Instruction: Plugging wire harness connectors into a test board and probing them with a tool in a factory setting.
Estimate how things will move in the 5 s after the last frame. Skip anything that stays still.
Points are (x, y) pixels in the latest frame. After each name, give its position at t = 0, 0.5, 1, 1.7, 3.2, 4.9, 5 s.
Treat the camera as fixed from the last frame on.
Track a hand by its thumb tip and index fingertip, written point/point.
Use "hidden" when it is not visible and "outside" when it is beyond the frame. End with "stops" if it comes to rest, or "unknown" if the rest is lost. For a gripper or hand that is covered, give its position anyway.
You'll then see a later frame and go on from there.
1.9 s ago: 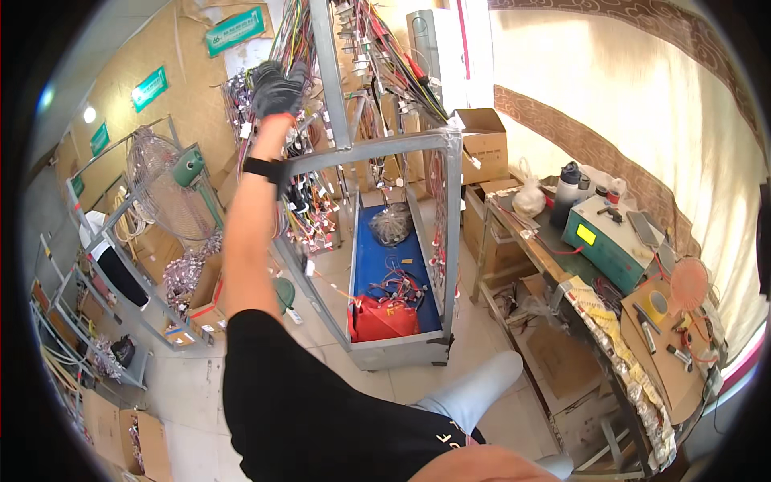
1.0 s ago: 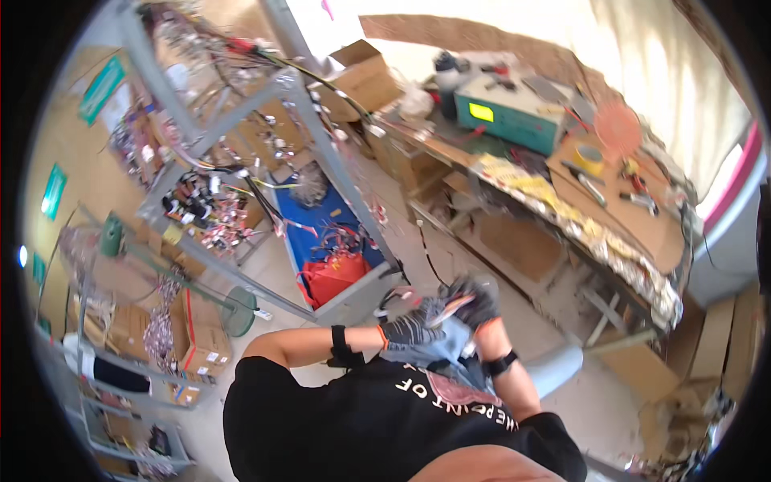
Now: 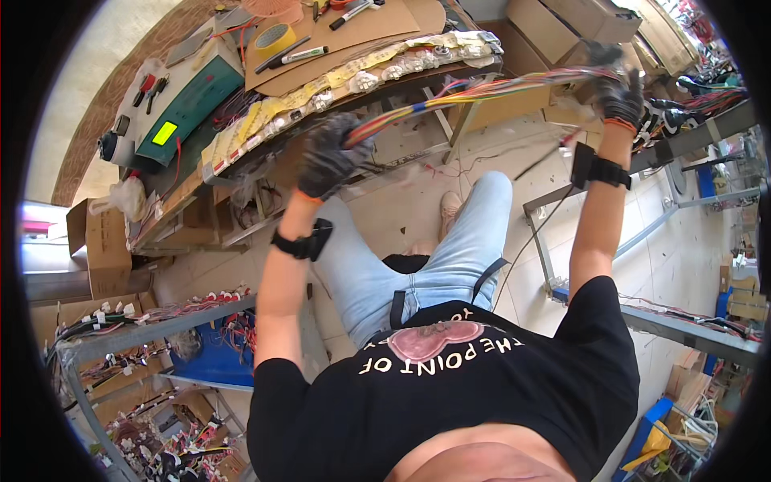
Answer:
multicolored wire harness with white connectors: (464, 94) (414, 245) (402, 269) (294, 305) (280, 288) (303, 249) (302, 249)
left hand: (368, 139)/(359, 125) (306, 279)/(287, 268) (290, 268)/(286, 260) (295, 321)/(271, 287) (271, 291)/(256, 269) (294, 238)/(296, 228) (294, 238)/(296, 228)
right hand: (639, 75)/(619, 53) (556, 194)/(544, 193) (576, 137)/(574, 120) (248, 186)/(240, 193) (239, 179)/(241, 182) (248, 174)/(246, 174) (248, 174)/(246, 173)

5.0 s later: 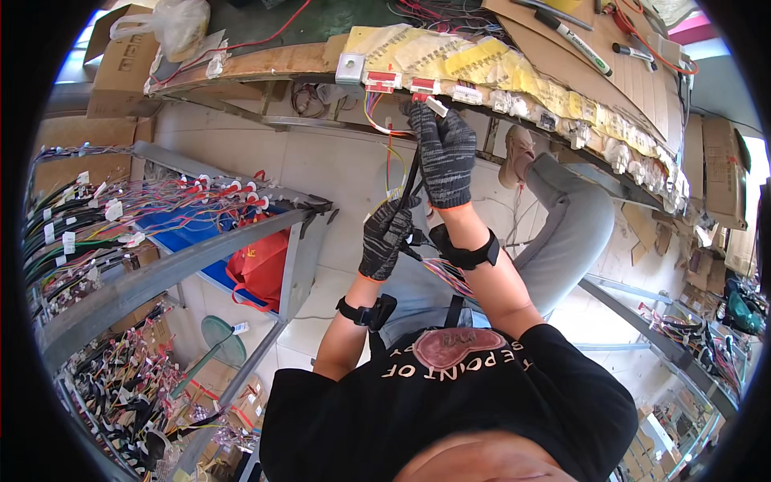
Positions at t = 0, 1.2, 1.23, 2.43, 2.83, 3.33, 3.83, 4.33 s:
multicolored wire harness with white connectors: (424, 253) (430, 263) (431, 264) (451, 264) (459, 261) (471, 266) (481, 249) (478, 233)
left hand: (405, 214)/(411, 201) (400, 204)/(415, 200) (400, 204)/(415, 199) (447, 209)/(454, 192) (465, 208)/(473, 220) (458, 202)/(467, 219) (463, 196)/(474, 197) (462, 220)/(473, 218)
right hand: (419, 117)/(411, 108) (467, 126)/(451, 115) (467, 124)/(451, 118) (482, 131)/(462, 132) (491, 126)/(474, 124) (516, 183)/(518, 160) (528, 138)/(515, 139) (527, 135)/(514, 135)

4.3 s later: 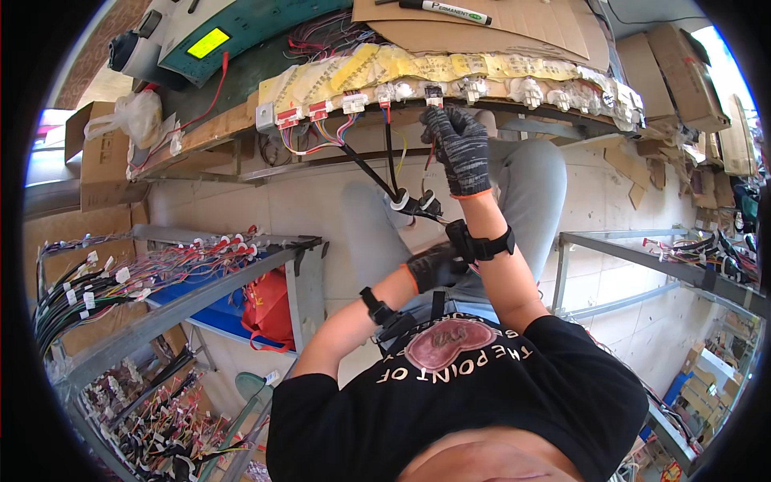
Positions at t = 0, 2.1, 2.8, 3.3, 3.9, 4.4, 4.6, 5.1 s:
multicolored wire harness with white connectors: (434, 219) (495, 250) (488, 217) (509, 206) (514, 196) (520, 205) (522, 201) (510, 201)
left hand: (424, 214)/(435, 209) (487, 256)/(490, 246) (504, 246)/(508, 215) (508, 192)/(504, 177) (509, 137)/(506, 137) (520, 130)/(513, 133) (519, 123)/(509, 123) (528, 111)/(516, 122)
right hand: (432, 111)/(423, 116) (533, 266)/(522, 258) (538, 221)/(537, 227) (564, 160)/(557, 143) (553, 136)/(556, 116) (567, 133)/(578, 119) (537, 201)/(532, 190) (587, 190)/(582, 183)

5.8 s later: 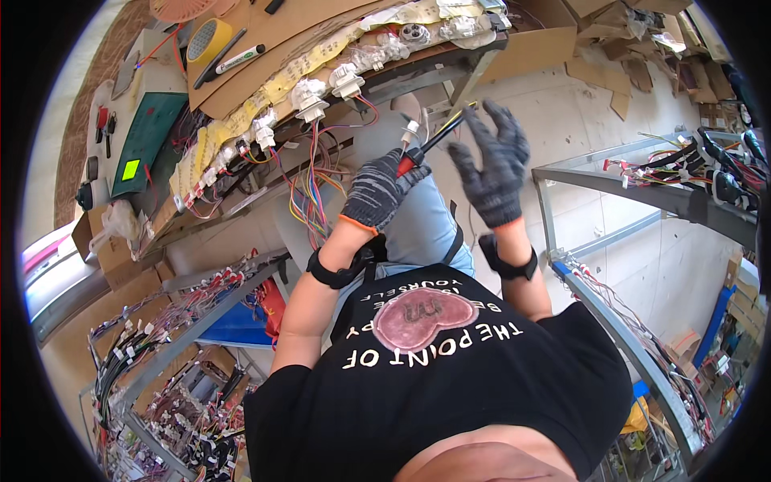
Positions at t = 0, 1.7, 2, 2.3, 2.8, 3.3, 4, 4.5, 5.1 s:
multicolored wire harness with white connectors: (325, 187) (361, 188) (392, 204) (400, 206) (379, 165) (374, 150) (374, 148) (377, 145) (378, 142)
left hand: (422, 174)/(405, 161) (497, 127)/(477, 147) (448, 212)/(474, 183) (534, 156)/(513, 171) (463, 166)/(470, 143) (444, 162)/(443, 126) (440, 151)/(441, 124) (447, 160)/(453, 138) (446, 155)/(451, 131)
right hand: (455, 146)/(462, 121) (369, 225)/(365, 189) (469, 199)/(456, 192) (361, 305)/(352, 292) (519, 97)/(499, 80) (517, 58)/(507, 49) (510, 53)/(503, 50) (477, 56)/(465, 57) (479, 51)/(470, 58)

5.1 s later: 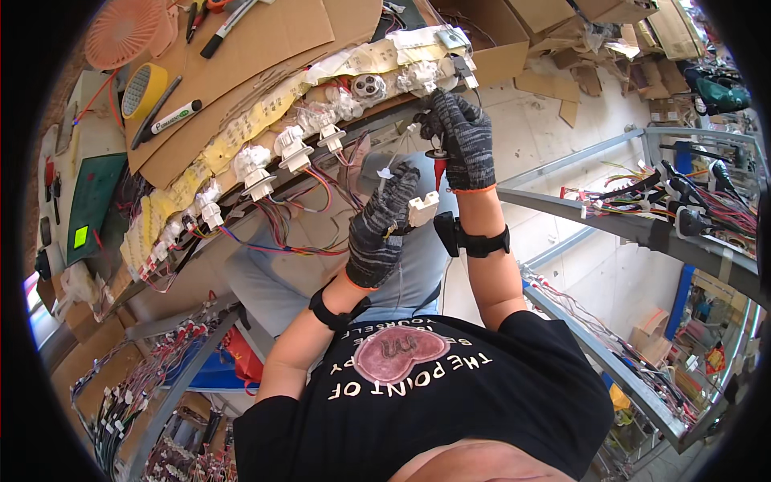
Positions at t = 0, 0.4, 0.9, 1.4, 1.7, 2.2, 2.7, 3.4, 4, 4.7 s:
multicolored wire harness with white connectors: (331, 207) (329, 207) (327, 206) (329, 205) (329, 203) (327, 200) (313, 213) (304, 216) (310, 214) (319, 243)
left hand: (403, 215)/(408, 190) (401, 211)/(411, 179) (405, 187)/(418, 169) (397, 177)/(406, 160) (391, 187)/(392, 170) (382, 208)/(377, 170) (392, 209)/(396, 181) (390, 198)/(387, 169) (372, 170)/(397, 160) (276, 249)/(279, 238)
right hand: (437, 96)/(426, 104) (443, 101)/(430, 109) (419, 116)/(405, 113) (423, 104)/(412, 108) (422, 105)/(417, 109) (421, 104)/(416, 110) (476, 128)/(487, 120) (374, 152)/(364, 138) (403, 109)/(402, 81) (419, 79)/(395, 43)

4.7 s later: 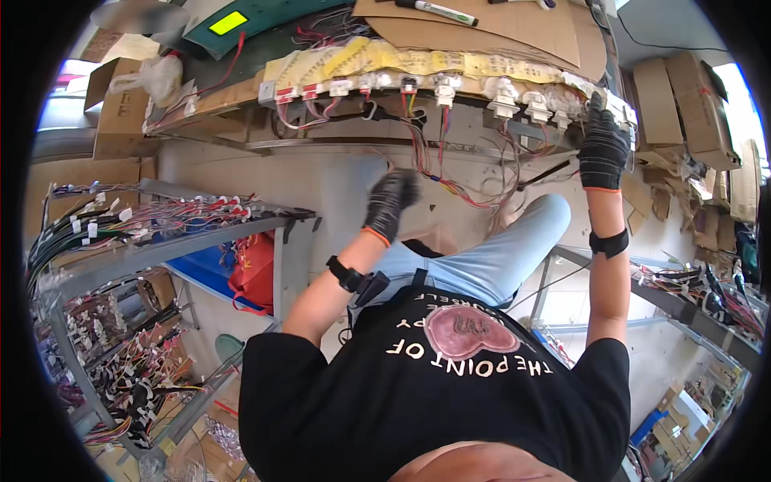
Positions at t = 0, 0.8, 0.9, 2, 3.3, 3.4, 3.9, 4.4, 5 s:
multicolored wire harness with white connectors: (464, 190) (450, 177) (452, 175) (456, 158) stops
left hand: (409, 176)/(416, 169) (382, 152)/(383, 143) (393, 134)/(391, 129) (366, 135)/(358, 130) (332, 107)/(334, 98) (323, 108)/(324, 101) (340, 105)/(312, 100) (328, 109)/(323, 107) (330, 107)/(324, 105)
right hand: (602, 125)/(601, 95) (587, 128)/(602, 94) (601, 125)/(601, 91) (581, 127)/(600, 93) (581, 129)/(601, 96) unknown

